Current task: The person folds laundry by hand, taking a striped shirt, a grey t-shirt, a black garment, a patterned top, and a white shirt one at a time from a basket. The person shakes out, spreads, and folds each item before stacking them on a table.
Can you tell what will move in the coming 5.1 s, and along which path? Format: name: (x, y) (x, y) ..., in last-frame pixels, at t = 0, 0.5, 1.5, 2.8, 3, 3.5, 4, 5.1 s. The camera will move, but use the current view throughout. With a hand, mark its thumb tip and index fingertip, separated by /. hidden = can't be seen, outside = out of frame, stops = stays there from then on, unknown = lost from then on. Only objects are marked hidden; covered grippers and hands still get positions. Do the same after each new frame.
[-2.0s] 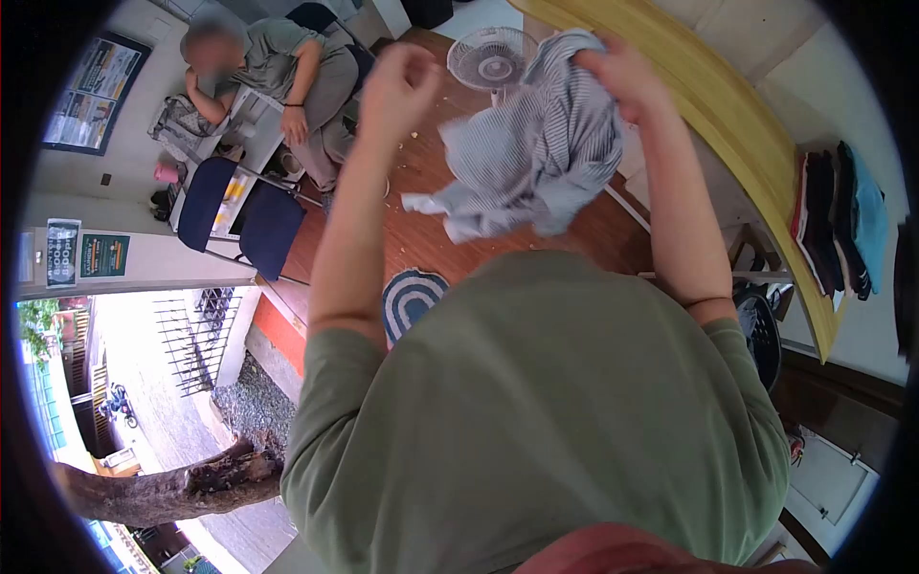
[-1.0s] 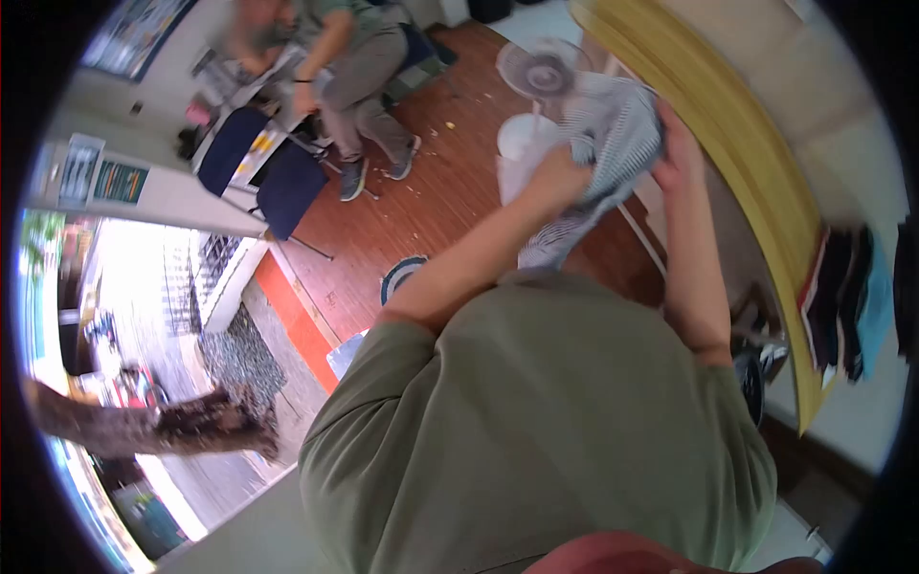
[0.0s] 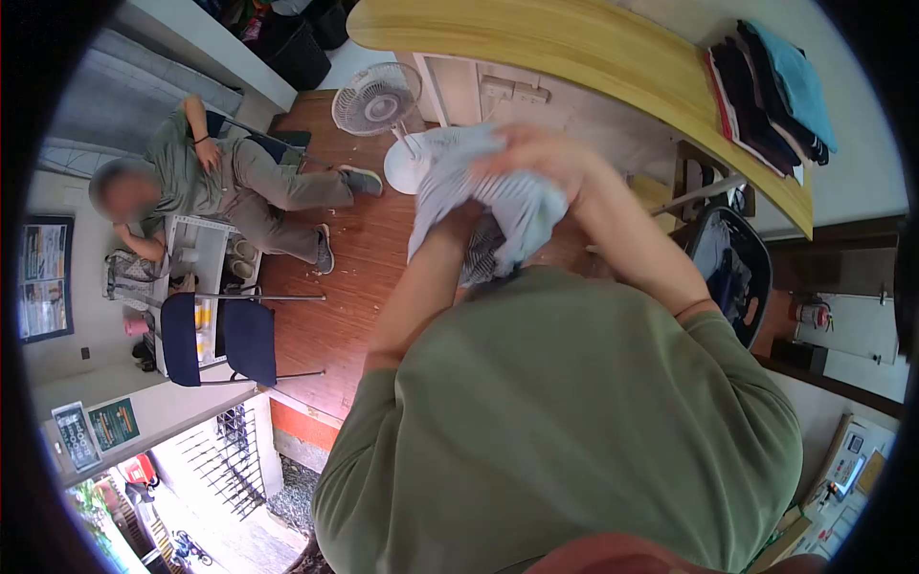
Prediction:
striped collared shirt: (481, 194) (489, 139) (454, 210) (440, 163) (442, 173) (498, 118) (704, 251) (720, 170)
dark blue spray bottle: hidden hidden hidden hidden hidden (726, 295) (726, 295) (729, 251)
left hand: (487, 153)/(497, 139) (341, 96)/(323, 92) (512, 157)/(525, 156) (241, 166)/(237, 143) (232, 102)/(225, 80) (244, 65)/(228, 37) (699, 179)/(702, 190) (755, 107)/(763, 126)
right hand: (480, 160)/(457, 163) (565, 138)/(555, 137) (451, 169)/(473, 166) (665, 66)/(693, 57) (717, 83)/(746, 77) (821, 139)/(829, 141) (785, 191)/(776, 156) (749, 232)/(759, 217)

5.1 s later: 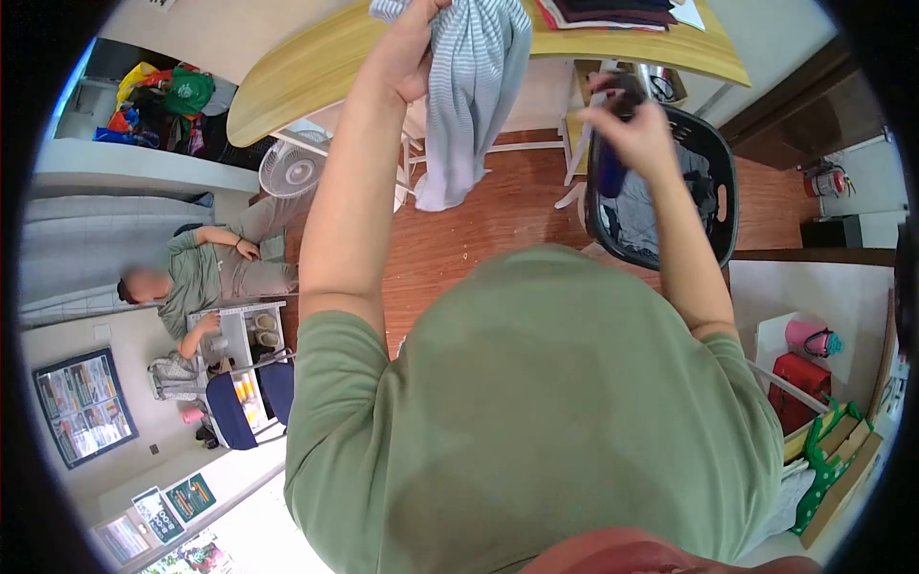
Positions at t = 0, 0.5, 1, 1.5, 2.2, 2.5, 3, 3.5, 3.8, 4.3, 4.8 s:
striped collared shirt: (467, 79) (483, 88) (317, 128) (232, 231) (261, 212) (282, 118) (252, 90) (223, 63) (253, 45) (270, 16) (304, 65)
dark blue spray bottle: (615, 146) (644, 218) (644, 218) (644, 218) (644, 218) (644, 218) (644, 218) (644, 218) (644, 218) (644, 218) hidden
left hand: outside outside (101, 198)/(114, 160) (132, 287)/(132, 253) (216, 258)/(233, 228) (213, 189)/(228, 177) unknown
right hand: (584, 113)/(595, 89) (610, 165)/(631, 103) (630, 46)/(545, 46) (427, 91)/(399, 102) outside unknown

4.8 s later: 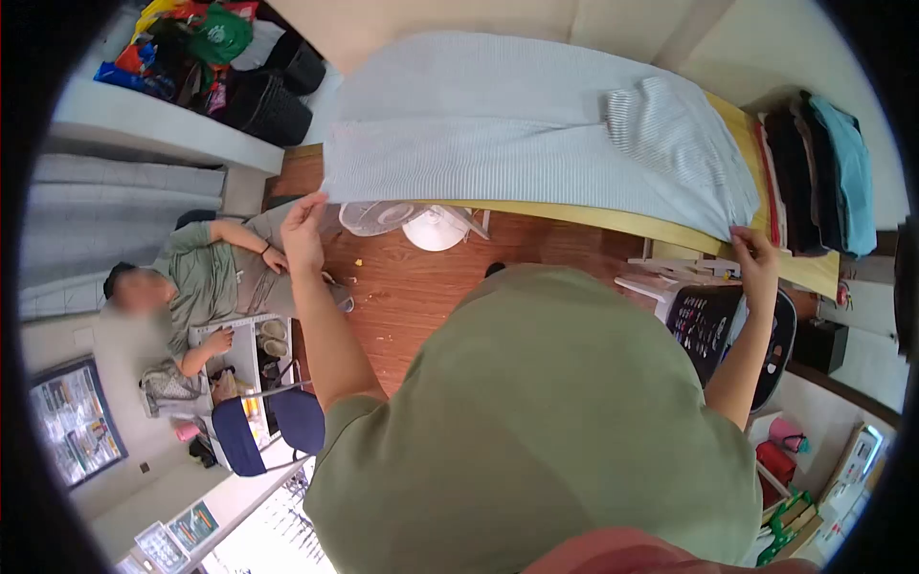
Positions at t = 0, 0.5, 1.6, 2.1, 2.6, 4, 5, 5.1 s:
striped collared shirt: (538, 129) (508, 118) (505, 117) (504, 101) (545, 140) (520, 141) (564, 136) (565, 139)
left hand: (315, 204)/(318, 197) (627, 116)/(603, 94) (373, 29)/(382, 31) (334, 27)/(341, 11) (337, 137)/(329, 127) (328, 141)/(313, 103) (462, 93)/(449, 47) (438, 99)/(425, 70)
right hand: (737, 237)/(737, 232) (670, 100)/(676, 96) (701, 76)/(695, 79) (722, 70)/(713, 59) (705, 181)/(704, 153) (615, 146)/(615, 129) (530, 115)/(519, 122) (512, 129)/(513, 126)

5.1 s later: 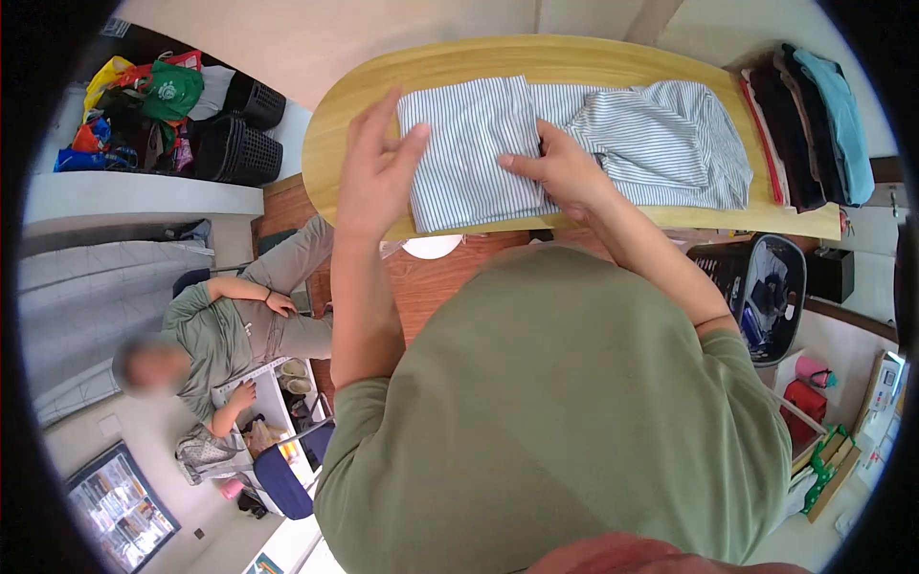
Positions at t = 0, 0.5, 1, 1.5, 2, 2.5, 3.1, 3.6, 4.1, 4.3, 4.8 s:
striped collared shirt: (567, 148) (644, 147) (696, 145) (760, 146) (688, 170) (672, 160) (683, 158) (788, 150) (855, 153) stops
grey printed t-shirt: (767, 273) (767, 273) (767, 273) (767, 273) (767, 273) (767, 273) (767, 273) (767, 273) (767, 273) (767, 273) (760, 295)
dark blue spray bottle: (752, 327) (752, 327) (752, 327) (752, 327) (752, 327) (752, 327) (752, 327) (752, 327) (752, 327) (747, 309) hidden
left hand: (422, 130)/(398, 97) (578, 122)/(561, 100) (634, 146)/(602, 134) (667, 172)/(697, 117) (649, 115)/(641, 89) (542, 117)/(515, 122) (666, 171)/(638, 152) unknown
right hand: (507, 146)/(505, 139) (684, 128)/(642, 125) (747, 148)/(752, 129) (796, 127)/(769, 104) (731, 158)/(735, 130) (731, 141)/(729, 118) (711, 165)/(713, 144) unknown

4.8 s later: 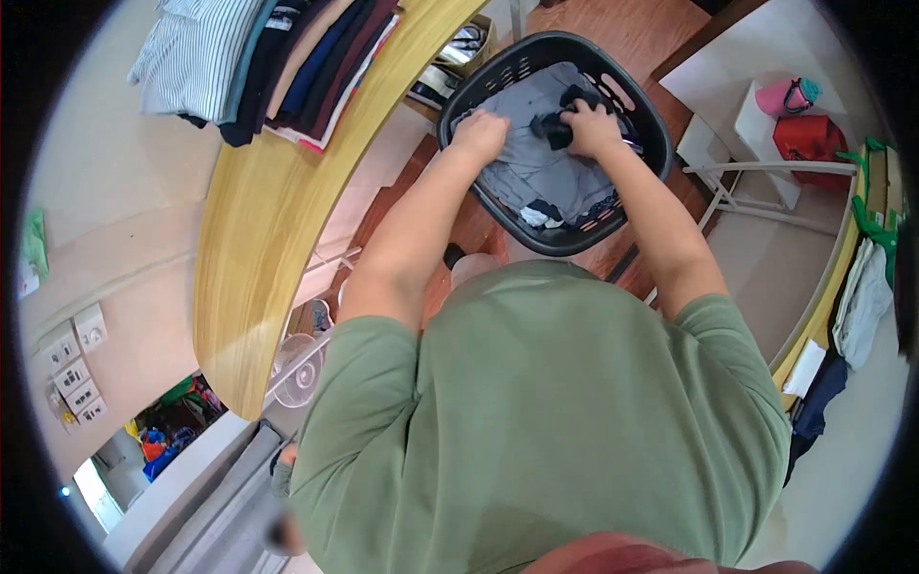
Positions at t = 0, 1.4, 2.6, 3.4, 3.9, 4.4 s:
grey printed t-shirt: (531, 151) (321, 445) (376, 476) (388, 501) (380, 505) (375, 489)
left hand: (498, 130)/(500, 129) (287, 439)/(274, 438) (393, 505)/(392, 504) (365, 454)/(358, 437) (363, 562)/(356, 555) (348, 467)/(335, 453)
right hand: (580, 142)/(570, 118) (285, 435)/(281, 418) (323, 454)/(319, 452) (428, 538)/(424, 539) (368, 428)/(356, 414) (370, 507)/(361, 495)

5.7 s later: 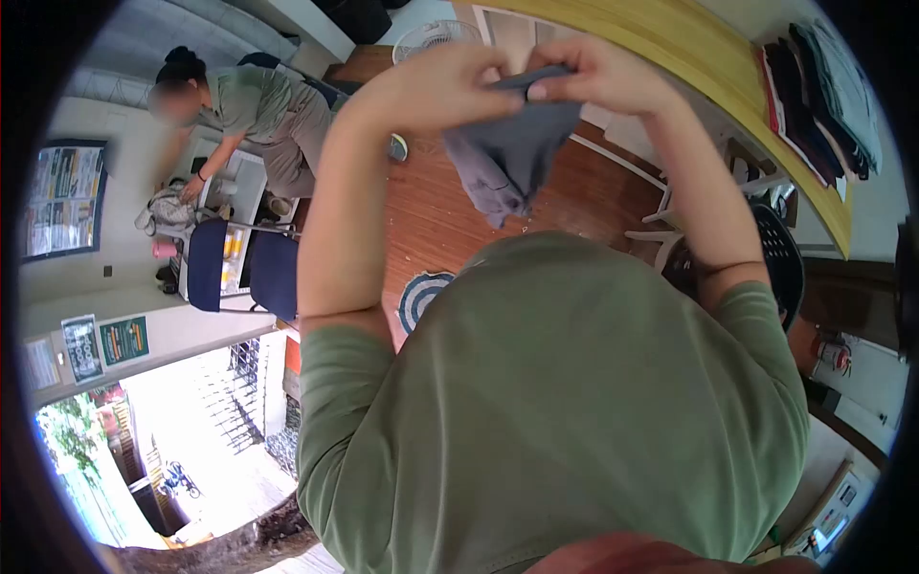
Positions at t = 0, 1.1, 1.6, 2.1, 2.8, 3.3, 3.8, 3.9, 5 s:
grey printed t-shirt: (510, 143) (534, 45) (549, 41) (631, 76) (727, 142) (693, 111) (720, 180) (723, 190) (827, 212)
dark blue spray bottle: hidden (754, 310) (754, 310) (754, 310) (754, 310) (754, 310) (754, 310) (754, 310) (784, 292)
left hand: (510, 124)/(501, 104) outside outside unknown
right hand: (543, 84)/(524, 60) (785, 88)/(797, 76) unknown

